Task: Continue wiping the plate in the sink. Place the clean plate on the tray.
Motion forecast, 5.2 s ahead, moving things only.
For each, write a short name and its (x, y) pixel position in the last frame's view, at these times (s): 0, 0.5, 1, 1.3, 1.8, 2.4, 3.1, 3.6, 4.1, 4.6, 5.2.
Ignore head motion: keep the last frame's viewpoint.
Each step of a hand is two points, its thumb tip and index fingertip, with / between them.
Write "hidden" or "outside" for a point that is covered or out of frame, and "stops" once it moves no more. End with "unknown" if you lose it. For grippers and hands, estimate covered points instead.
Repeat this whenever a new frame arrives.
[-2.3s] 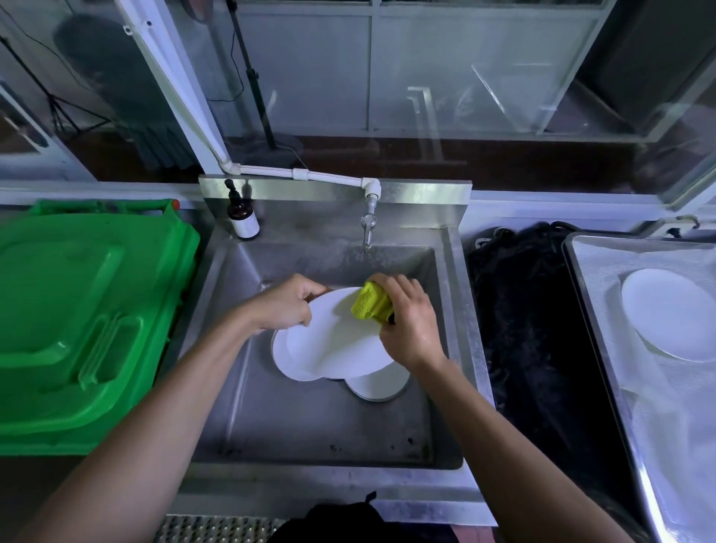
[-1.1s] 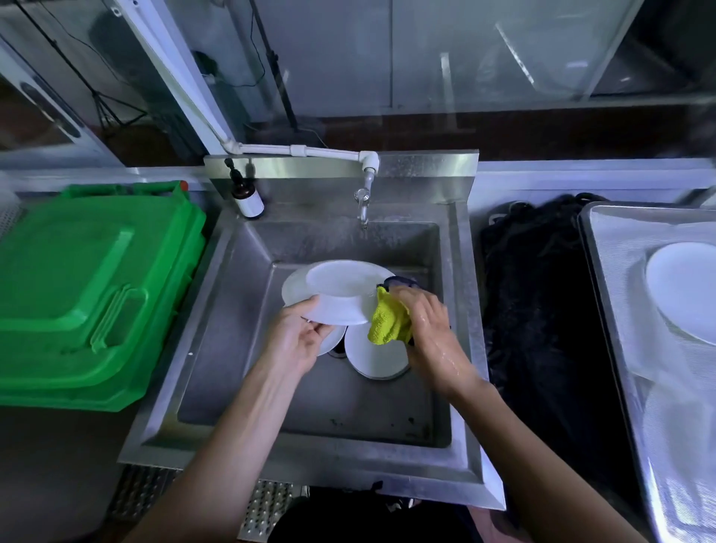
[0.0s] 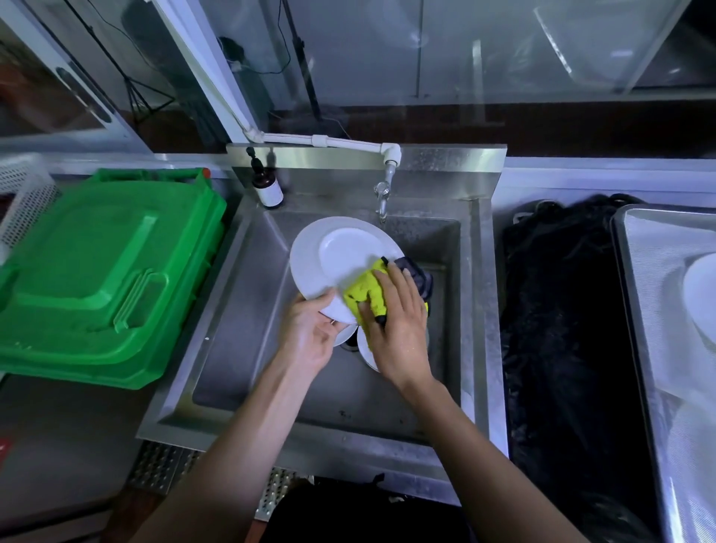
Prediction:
yellow and black cloth: (369, 289) (406, 263) (379, 260) (367, 270) (373, 257) (377, 275) (366, 282) (354, 270) (343, 271) (484, 295) outside
white plate: (345, 265) (363, 282) (373, 308) (375, 322) (376, 318) (362, 299) (326, 275) (301, 292) (312, 295) (432, 261) (703, 321)
left hand: (336, 292)/(342, 274) (348, 314)/(349, 289) (356, 329)/(361, 311) (356, 334)/(364, 320) (366, 326)/(372, 309) (359, 316)/(366, 301) (311, 305)/(317, 282) (274, 304)/(288, 292) (304, 300)/(314, 295) (390, 280)/(423, 272) (640, 327)/(702, 334)
right hand: (364, 301)/(377, 273) (407, 266)/(419, 241) (368, 268)/(376, 240) (345, 297)/(346, 266) (360, 261)/(364, 235) (373, 282)/(380, 256) (363, 288)/(382, 265) (352, 275)/(364, 251) (338, 283)/(351, 254) (478, 304)/(498, 276) outside

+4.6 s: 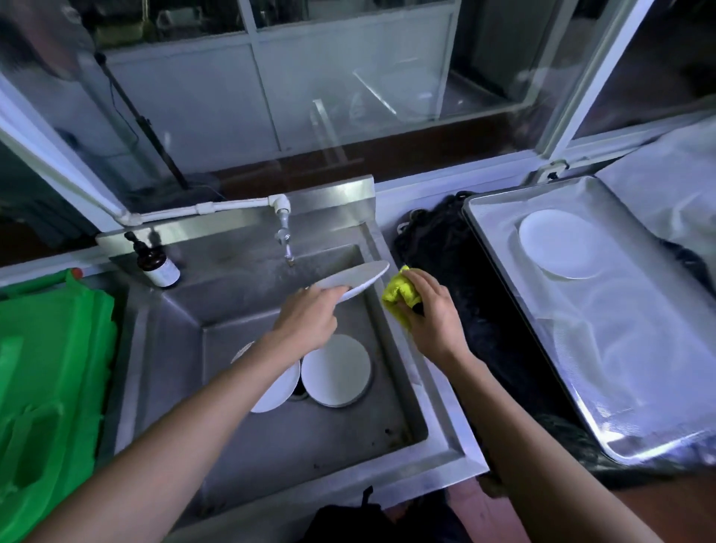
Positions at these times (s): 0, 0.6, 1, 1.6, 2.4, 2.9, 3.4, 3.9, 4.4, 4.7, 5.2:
yellow and black cloth: (399, 293) (597, 304) (625, 311) (620, 304) (623, 297) (542, 268) (369, 305) (316, 345) (323, 355) (327, 367) (334, 368)
white plate: (350, 281) (522, 262) (546, 264) (553, 253) (552, 245) stops
left hand: (320, 310)/(346, 293) (506, 277)/(540, 269) (536, 279)/(567, 270) (533, 279)/(574, 261) (555, 275)/(555, 269) (487, 293)/(486, 280) (333, 344)/(334, 332) (293, 373)/(295, 364) (305, 395)/(308, 400) (317, 385)/(318, 399) (317, 393)/(315, 404)
right hand: (398, 303)/(404, 275) (588, 310)/(601, 290) (618, 317)/(628, 298) (613, 309)/(626, 295) (615, 303)/(626, 286) (536, 281)/(545, 252) (368, 318)/(365, 288) (322, 357)/(314, 329) (321, 363)/(322, 345) (321, 373)/(326, 355) (330, 375)/(333, 357)

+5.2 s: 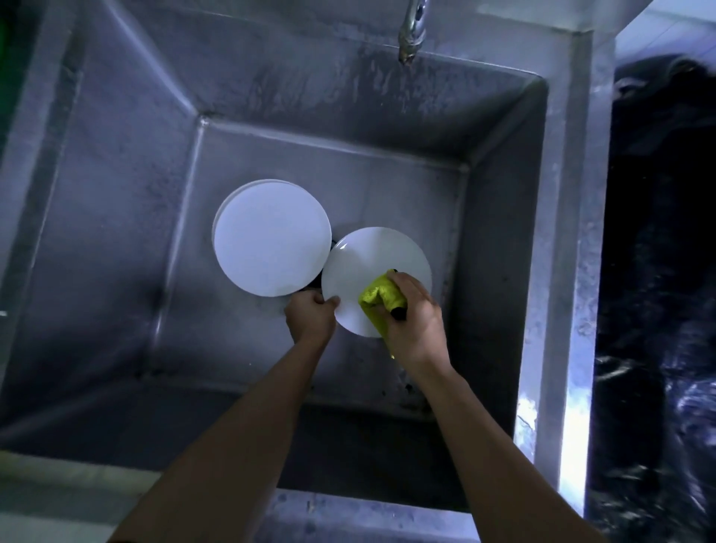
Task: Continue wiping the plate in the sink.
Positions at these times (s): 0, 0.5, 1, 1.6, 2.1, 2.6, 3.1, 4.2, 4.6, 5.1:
yellow and black cloth: (381, 297) (396, 314) (408, 327) (405, 337) (489, 305) (503, 311) (533, 145) (317, 347) (374, 251) (195, 193)
white plate: (375, 280) (373, 291) (353, 308) (372, 325) (417, 341) (554, 463) (449, 458) (282, 256) (243, 240) (244, 352)
left hand: (337, 299)/(330, 314) (344, 323)/(337, 333) (329, 331)/(319, 308) (335, 364)/(346, 318) (351, 445)/(371, 337) outside/(427, 463) outside/(308, 475) (146, 355)/(192, 273) (83, 395)/(177, 260) (3, 442)/(135, 312)
right hand: (372, 305)/(387, 277) (386, 322)/(404, 289) (395, 338)/(413, 303) (402, 366)/(409, 300) (434, 386)/(437, 290) (409, 441)/(363, 274) (479, 248)/(515, 41) (270, 431)/(273, 306) (348, 320)/(366, 205) (155, 320)/(86, 157)

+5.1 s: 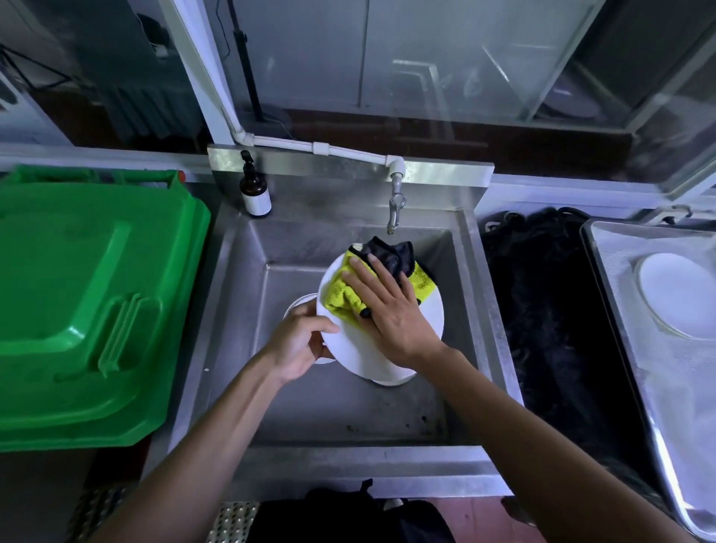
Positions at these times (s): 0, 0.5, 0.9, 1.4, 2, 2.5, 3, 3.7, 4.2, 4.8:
yellow and black cloth: (371, 275) (370, 255) (383, 285) (386, 307) (420, 278) (438, 279) (454, 274) (455, 303) (471, 311) (456, 304)
white plate: (378, 317) (357, 308) (356, 286) (371, 275) (373, 270) (390, 289) (406, 287) (411, 295) (412, 294) (429, 296)
left hand: (339, 331)/(349, 309) (324, 325)/(335, 305) (340, 301)/(346, 286) (343, 294)/(349, 279) (345, 287)/(349, 275) (359, 290)/(363, 282) (374, 285)/(391, 278) (399, 291)/(404, 302) (403, 297)/(397, 288) (423, 309)/(424, 297)
right hand: (357, 309)/(350, 271) (356, 273)/(357, 237) (370, 294)/(382, 263) (374, 320)/(394, 294) (417, 285)/(430, 255) (432, 290)/(443, 260) (450, 291)/(457, 258) (478, 322)/(465, 288) (473, 331)/(476, 291) (454, 318)/(449, 291)

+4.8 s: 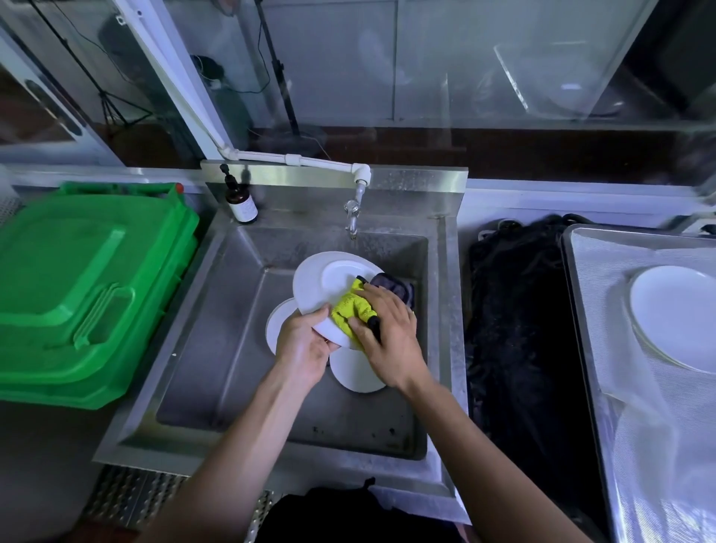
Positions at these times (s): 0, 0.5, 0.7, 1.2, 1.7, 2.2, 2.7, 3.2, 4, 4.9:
yellow and black cloth: (360, 305) (374, 305) (392, 295) (376, 280) (350, 296) (352, 282) (335, 301) (336, 288) (329, 272) (350, 281)
white plate: (340, 296) (342, 293) (344, 299) (363, 333) (371, 348) (347, 335) (307, 301) (294, 274) (285, 306) (328, 321)
left hand: (329, 308)/(338, 297) (330, 312)/(337, 295) (328, 320)/(335, 301) (338, 348)/(348, 328) (343, 362)/(357, 342) (336, 349)/(341, 329) (309, 320)/(314, 303) (280, 295)/(292, 281) (265, 314)/(283, 307) (330, 315)/(339, 310)
right hand: (354, 318)/(357, 292) (371, 318)/(382, 292) (392, 300)/(402, 275) (377, 285)/(377, 259) (327, 323)/(320, 294) (347, 287)/(351, 260) (331, 309)/(339, 286) (332, 294)/(349, 271) (329, 274)/(338, 249) (338, 292)/(359, 262)

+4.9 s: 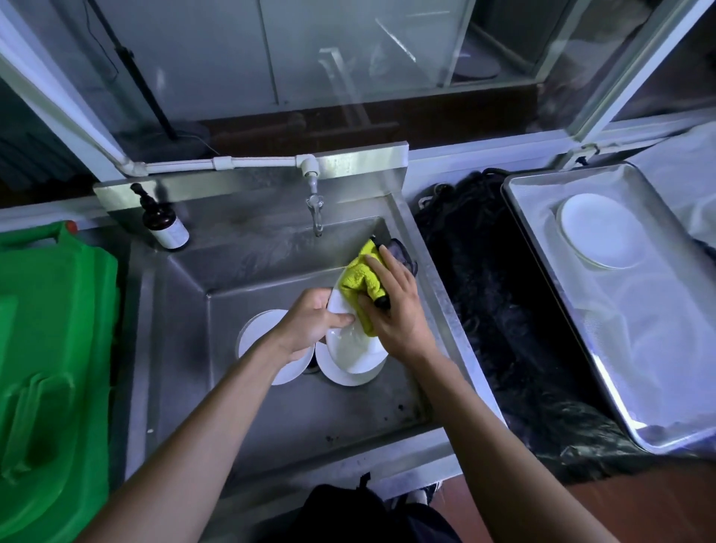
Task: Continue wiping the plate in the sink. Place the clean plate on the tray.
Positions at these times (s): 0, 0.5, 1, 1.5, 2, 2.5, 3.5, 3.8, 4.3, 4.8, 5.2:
yellow and black cloth: (365, 280) (503, 252) (666, 259) (707, 300) (697, 301) (677, 300) (627, 270) (516, 266) (370, 335) (351, 345) (357, 344)
white plate: (356, 327) (459, 278) (621, 223) (627, 227) (609, 237) (592, 239) (599, 231) (599, 231) (599, 231) hidden hidden
left hand: (352, 320)/(356, 312) (464, 285)/(473, 276) (607, 244)/(626, 248) (624, 243)/(661, 233) (605, 258)/(633, 247) (566, 268)/(613, 250) (540, 277)/(540, 261) (446, 301)/(444, 284) (326, 358)/(326, 345) (326, 368)/(332, 365) (330, 375)/(329, 375)
right hand: (357, 295)/(366, 258) (511, 272)/(508, 233) (675, 273)/(676, 239) (712, 319)/outside (702, 319)/(708, 284) (684, 318)/(684, 285) (627, 280)/(633, 251) (520, 284)/(518, 243) (384, 348)/(368, 316) (364, 350)/(348, 327) (365, 347)/(354, 327)

